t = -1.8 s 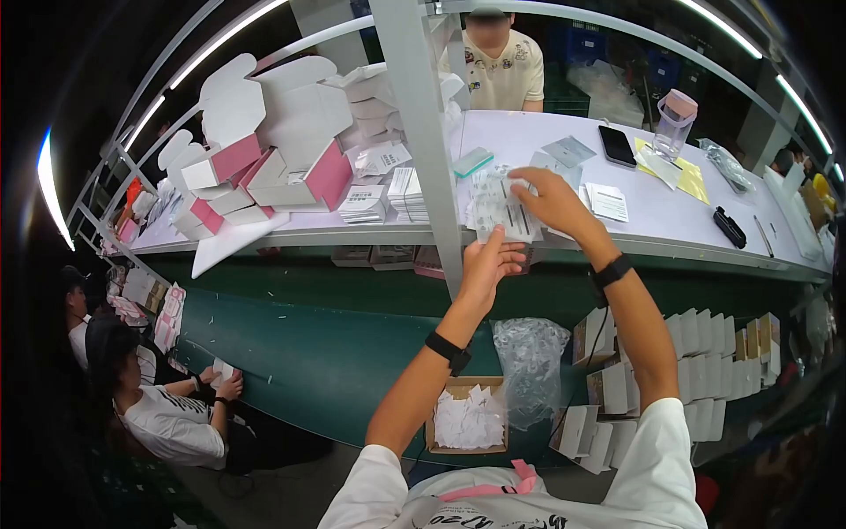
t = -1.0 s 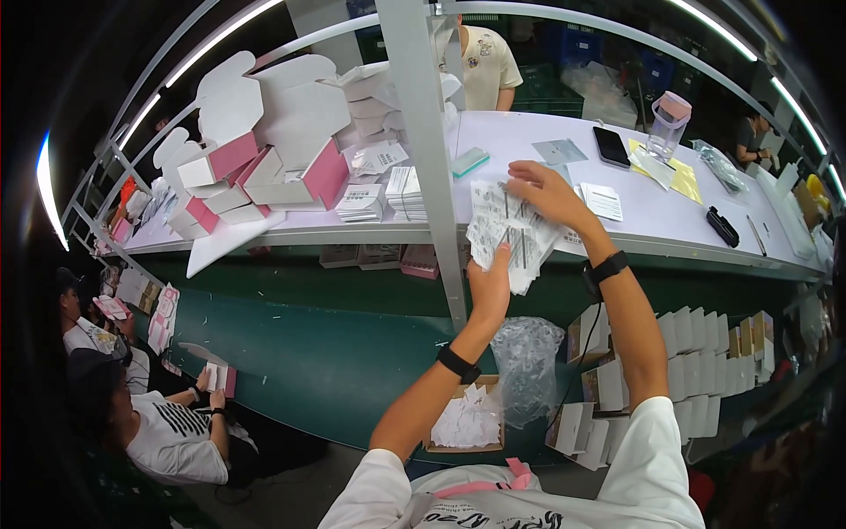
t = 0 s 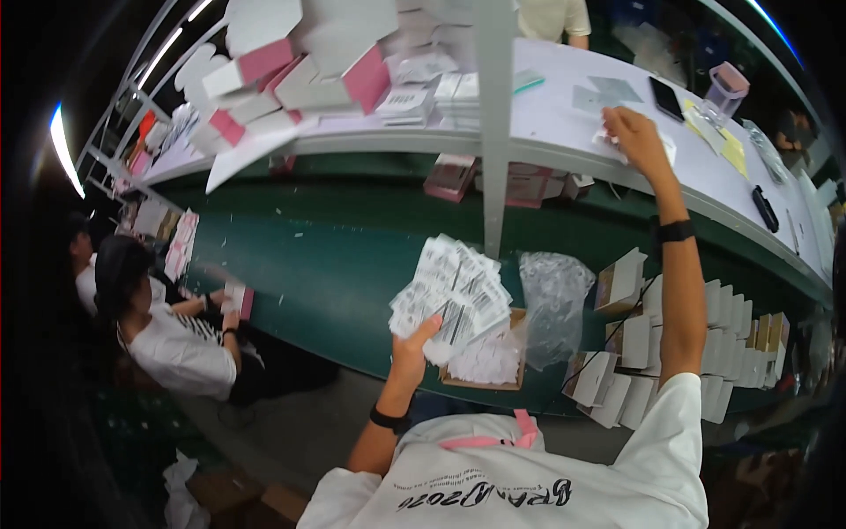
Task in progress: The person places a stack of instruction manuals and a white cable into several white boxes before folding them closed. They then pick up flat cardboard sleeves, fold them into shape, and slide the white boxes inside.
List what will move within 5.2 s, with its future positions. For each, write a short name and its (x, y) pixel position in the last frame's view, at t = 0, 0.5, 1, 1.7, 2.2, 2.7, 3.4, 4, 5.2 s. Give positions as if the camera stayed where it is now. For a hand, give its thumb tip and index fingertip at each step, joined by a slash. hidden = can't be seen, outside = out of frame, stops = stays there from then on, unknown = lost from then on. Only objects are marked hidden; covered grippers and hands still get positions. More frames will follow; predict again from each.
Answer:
stack of bagged instruction manuals: (452, 296) (381, 335) (379, 345) (368, 331) (336, 372) (373, 372) (399, 341) stops
pink and white mailer box: (238, 300) (238, 300) (238, 300) (238, 300) (238, 300) (238, 300) (238, 300) (336, 315) (251, 341)
left hand: (433, 322)/(423, 295) (373, 352)/(379, 341) (375, 352)/(378, 344) (353, 342)/(365, 329) (341, 388)/(355, 372) (379, 374)/(389, 368) (321, 290)/(309, 277) (325, 322)/(319, 311) (291, 328)/(299, 317)
right hand: (608, 113)/(611, 124) (403, 345)/(402, 330) (399, 353)/(396, 343) (387, 356)/(392, 353) (352, 385)/(363, 371) (382, 374)/(389, 368) (394, 348)/(401, 332) (343, 334)/(345, 332) unknown

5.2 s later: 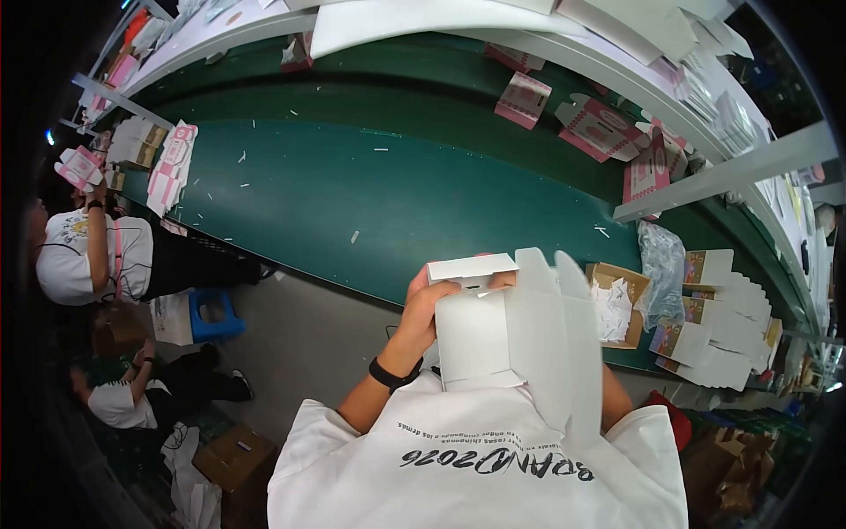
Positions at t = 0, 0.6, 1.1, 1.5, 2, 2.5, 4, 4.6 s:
pink and white mailer box: (478, 331) (524, 396) (489, 439) (453, 371) (452, 322) (475, 328) (496, 328) (475, 307)
left hand: (455, 283)/(458, 265) (481, 330)/(480, 318) (458, 352)/(468, 330) (410, 309)/(410, 291) (412, 293)/(413, 273) (429, 297)/(427, 279) (455, 303)/(454, 293) (440, 289)/(441, 265)

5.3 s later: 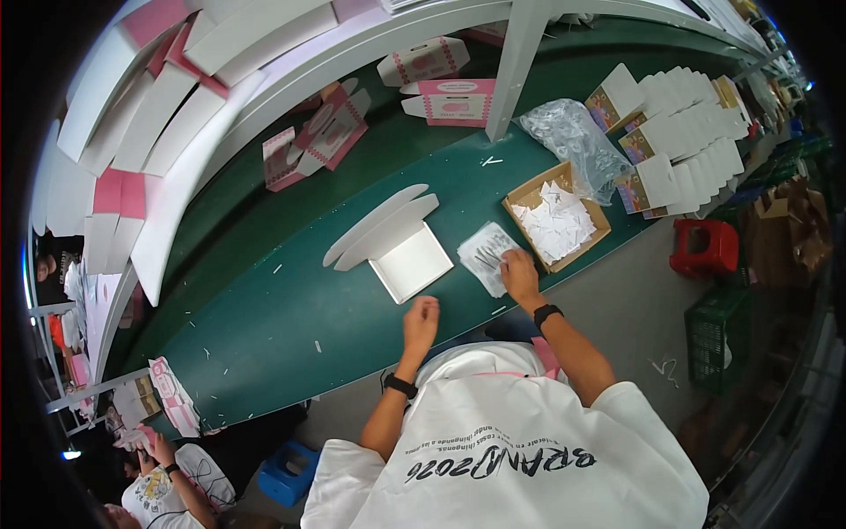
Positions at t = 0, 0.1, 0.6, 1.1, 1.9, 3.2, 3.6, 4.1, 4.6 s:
pink and white mailer box: (411, 262) (411, 262) (411, 262) (411, 262) (411, 262) (402, 272) (413, 268) (437, 263) (473, 246)
bagged instruction manual: hidden hidden (478, 266) (405, 271) (406, 265) (403, 274) (415, 269) (438, 264) (475, 248)
coiled white cable: hidden hidden hidden hidden hidden hidden (612, 193) (491, 247) (528, 225)
small white paper packet: hidden hidden hidden hidden (521, 238) hidden (409, 263) (432, 256) (480, 236)
left hand: (434, 304)/(428, 298) (461, 301)/(457, 296) (470, 281)/(455, 280) (395, 281)/(393, 277) (450, 267)/(444, 263) (389, 293)/(376, 297) (391, 289)/(389, 288) (407, 287)/(397, 274) (441, 276)/(427, 253)
right hand: (502, 270)/(510, 250) (500, 271)/(506, 250) (498, 276)/(500, 256) (509, 253)/(507, 239) (528, 235)/(527, 234) (566, 176)/(566, 172) (611, 190)/(608, 190) (511, 241)/(498, 236) (524, 241)/(522, 223)

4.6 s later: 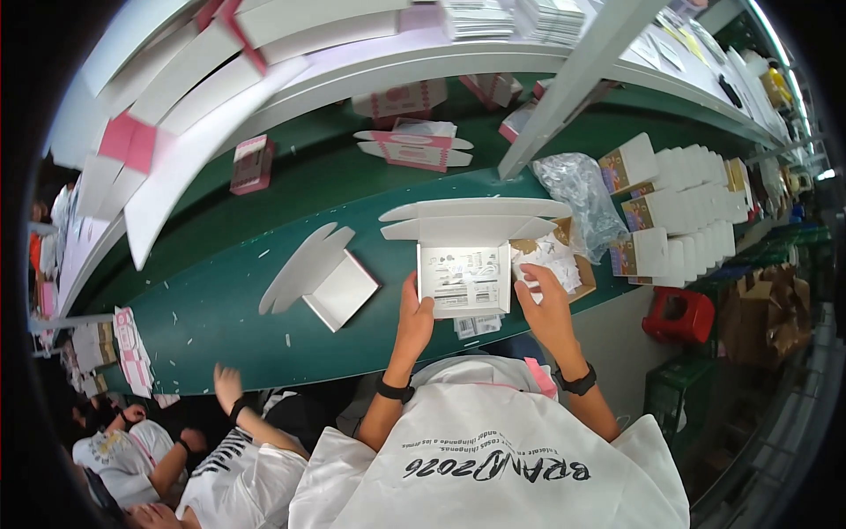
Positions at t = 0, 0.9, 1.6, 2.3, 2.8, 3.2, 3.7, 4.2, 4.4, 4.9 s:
pink and white mailer box: (464, 279) (653, 181) (589, 136) (584, 130) (600, 118) stops
pink and white mailer box: (340, 291) (340, 291) (340, 291) (340, 291) (346, 278) (399, 268) stops
bagged instruction manual: (465, 280) (663, 179) (597, 134) (590, 130) (591, 128) (593, 127) (597, 123) (597, 123) (597, 123) hidden
bagged instruction manual: hidden hidden hidden hidden hidden hidden hidden hidden (457, 300) (441, 324)
coiled white cable: (524, 274) (661, 178) (598, 129) hidden hidden hidden hidden hidden hidden hidden
small white paper packet: (473, 271) (649, 175) hidden hidden hidden hidden hidden hidden hidden hidden
left hand: (427, 300)/(418, 275) (559, 284)/(553, 277) (542, 297)/(536, 291) (444, 341)/(440, 338) (344, 311)/(337, 315) (387, 298)/(380, 298) (402, 327)/(395, 326) (472, 316)/(446, 311) (463, 317)/(440, 316) (449, 328)/(431, 324)
right hand: (517, 288)/(519, 270) (683, 170)/(680, 173) (619, 121)/(613, 114) (615, 122)/(615, 119) (653, 166)/(649, 159) (661, 68)/(651, 56) (658, 70)/(647, 44) (574, 250)/(564, 246) (537, 289)/(529, 283) (529, 281)/(524, 268)

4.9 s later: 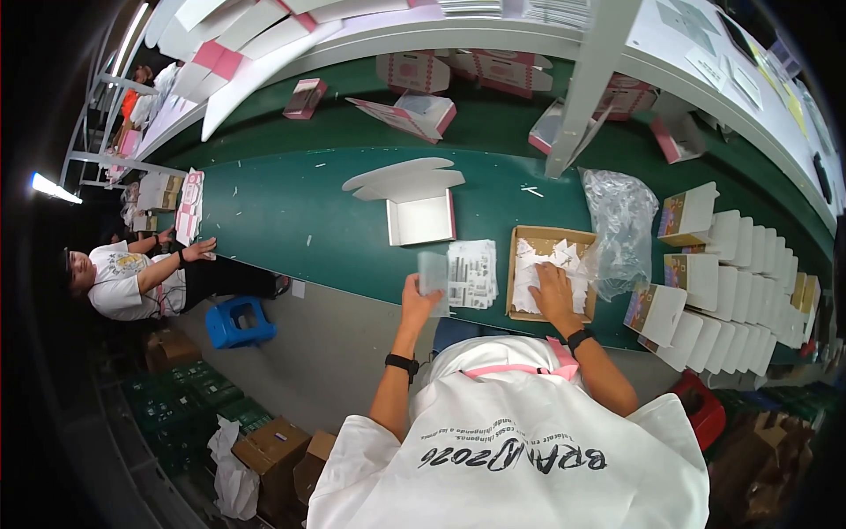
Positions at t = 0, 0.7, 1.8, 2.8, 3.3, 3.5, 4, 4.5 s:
pink and white mailer box: (420, 217) (420, 217) (418, 230) (524, 249) (633, 215) (635, 162) (648, 155) (643, 132)
bagged instruction manual: (434, 282) (429, 219) (420, 231) (524, 250) (609, 183) (633, 162) (638, 149) (643, 134)
coiled white cable: hidden hidden (624, 286) (517, 267) (605, 195) (631, 172) hidden hidden
left hand: (438, 288)/(427, 277) (421, 210)/(425, 199) (394, 243)/(390, 237) (481, 256)/(477, 235) (547, 297)/(551, 265) (491, 284)/(490, 269) (393, 250)/(392, 244) (213, 15)/outside
right hand: (536, 285)/(538, 270) (552, 279)/(559, 269) (620, 287)/(618, 286) (560, 308)/(570, 297) (656, 231)/(653, 225) (654, 187)/(649, 187) (659, 166)/(654, 168) (655, 172)/(654, 168)

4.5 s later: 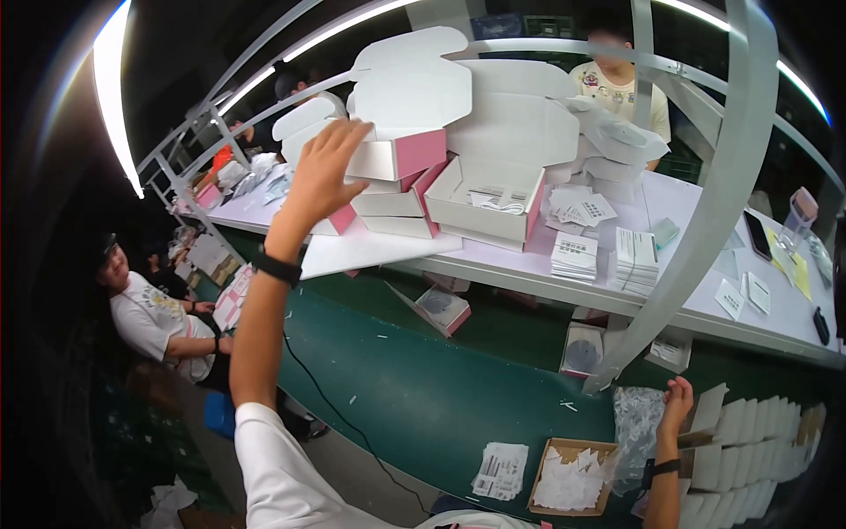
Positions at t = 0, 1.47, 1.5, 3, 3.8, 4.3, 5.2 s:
pink and white mailer box: (394, 153) (479, 436) (485, 443) hidden hidden (797, 387) (755, 361)
pink and white mailer box: (394, 189) (438, 419) (441, 420) (680, 362) stops
left hand: (360, 174)/(358, 126) (409, 424)/(403, 415) (409, 425)/(403, 417) (667, 362)/(658, 357) (650, 422)/(645, 419) (630, 503)/(623, 499) (609, 518)/(599, 513)
right hand: (674, 382)/(674, 377) (509, 482)/(514, 479) (505, 489)/(511, 487) unknown

